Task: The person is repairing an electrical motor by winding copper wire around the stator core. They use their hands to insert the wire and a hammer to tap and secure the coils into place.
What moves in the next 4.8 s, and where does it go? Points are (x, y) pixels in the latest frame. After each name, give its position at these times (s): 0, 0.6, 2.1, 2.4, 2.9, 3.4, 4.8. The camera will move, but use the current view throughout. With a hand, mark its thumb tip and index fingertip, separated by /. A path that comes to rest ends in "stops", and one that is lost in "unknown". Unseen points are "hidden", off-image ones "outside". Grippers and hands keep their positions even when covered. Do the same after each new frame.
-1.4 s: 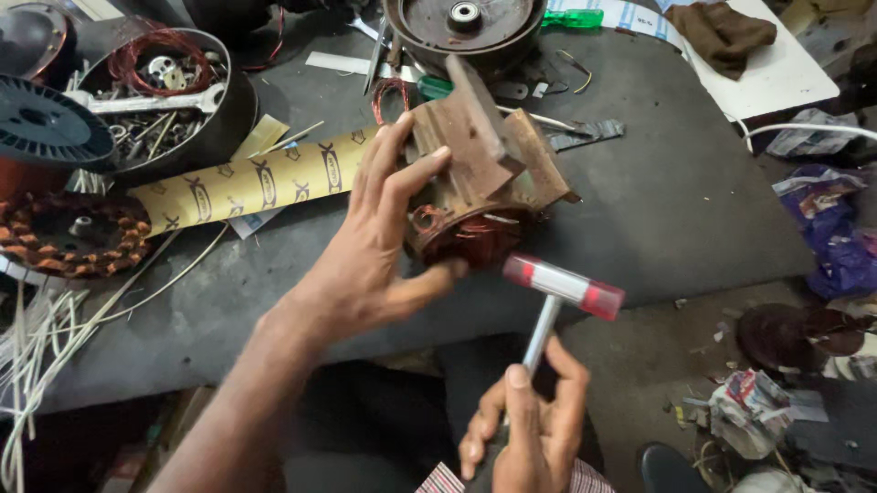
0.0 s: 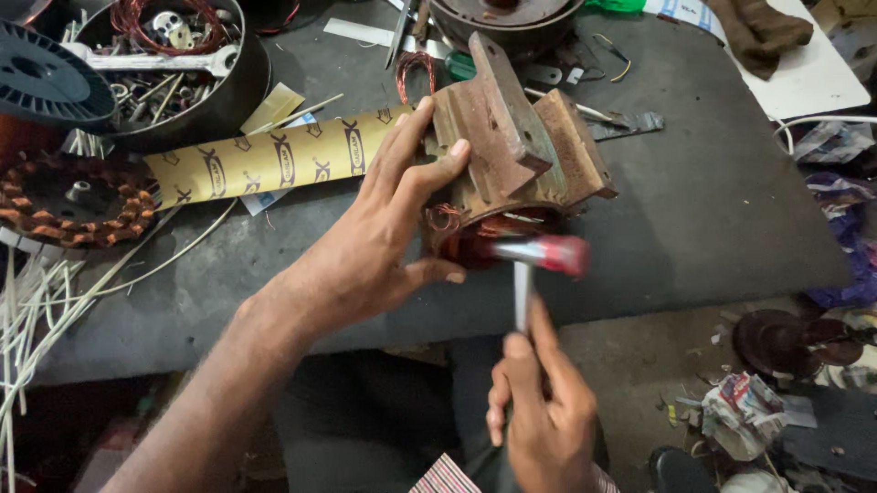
rusty motor stator housing with copper windings: (502, 162) (505, 160) (549, 139) (561, 140) (538, 141) (555, 137) (499, 160)
red-tipped hammer with gray grip: (522, 333) (602, 355) (719, 256) stops
left hand: (458, 281)/(467, 148) (503, 269)/(465, 140) (509, 254)/(517, 113) (512, 246)/(530, 108) (498, 251)/(486, 120) (506, 256)/(523, 119) (477, 256)/(459, 140)
right hand: (498, 349)/(508, 296) (587, 369)/(614, 311) (524, 227)/(654, 158) (528, 213)/(609, 160) (522, 226)/(602, 142) (529, 216)/(608, 155) (626, 213)/(656, 181)

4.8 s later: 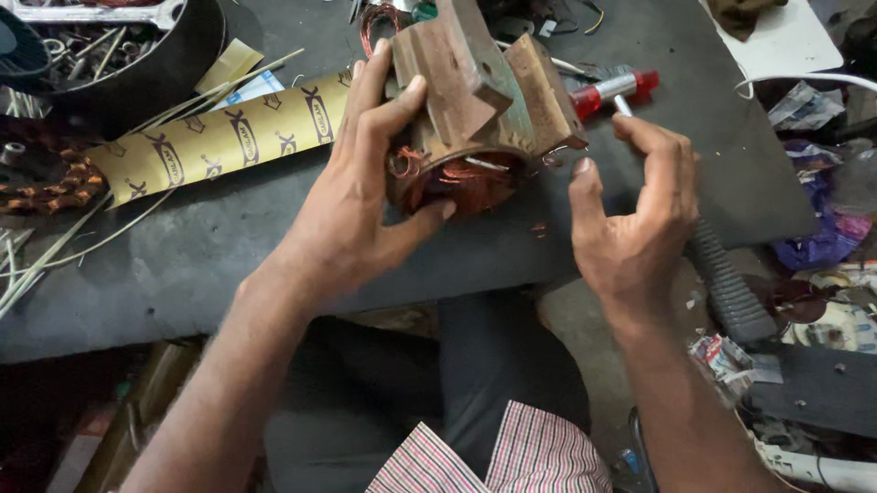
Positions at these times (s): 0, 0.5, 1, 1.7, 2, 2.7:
left hand: (445, 216)/(418, 87) (440, 193)/(406, 79) (425, 199)/(383, 88) (447, 200)/(390, 86) (439, 197)/(388, 94) (428, 397)/(422, 376)
right hand: (594, 168)/(623, 133) (590, 166)/(620, 136) (593, 169)/(621, 138) (593, 167)/(614, 138) (594, 174)/(612, 140) (581, 159)/(601, 133)

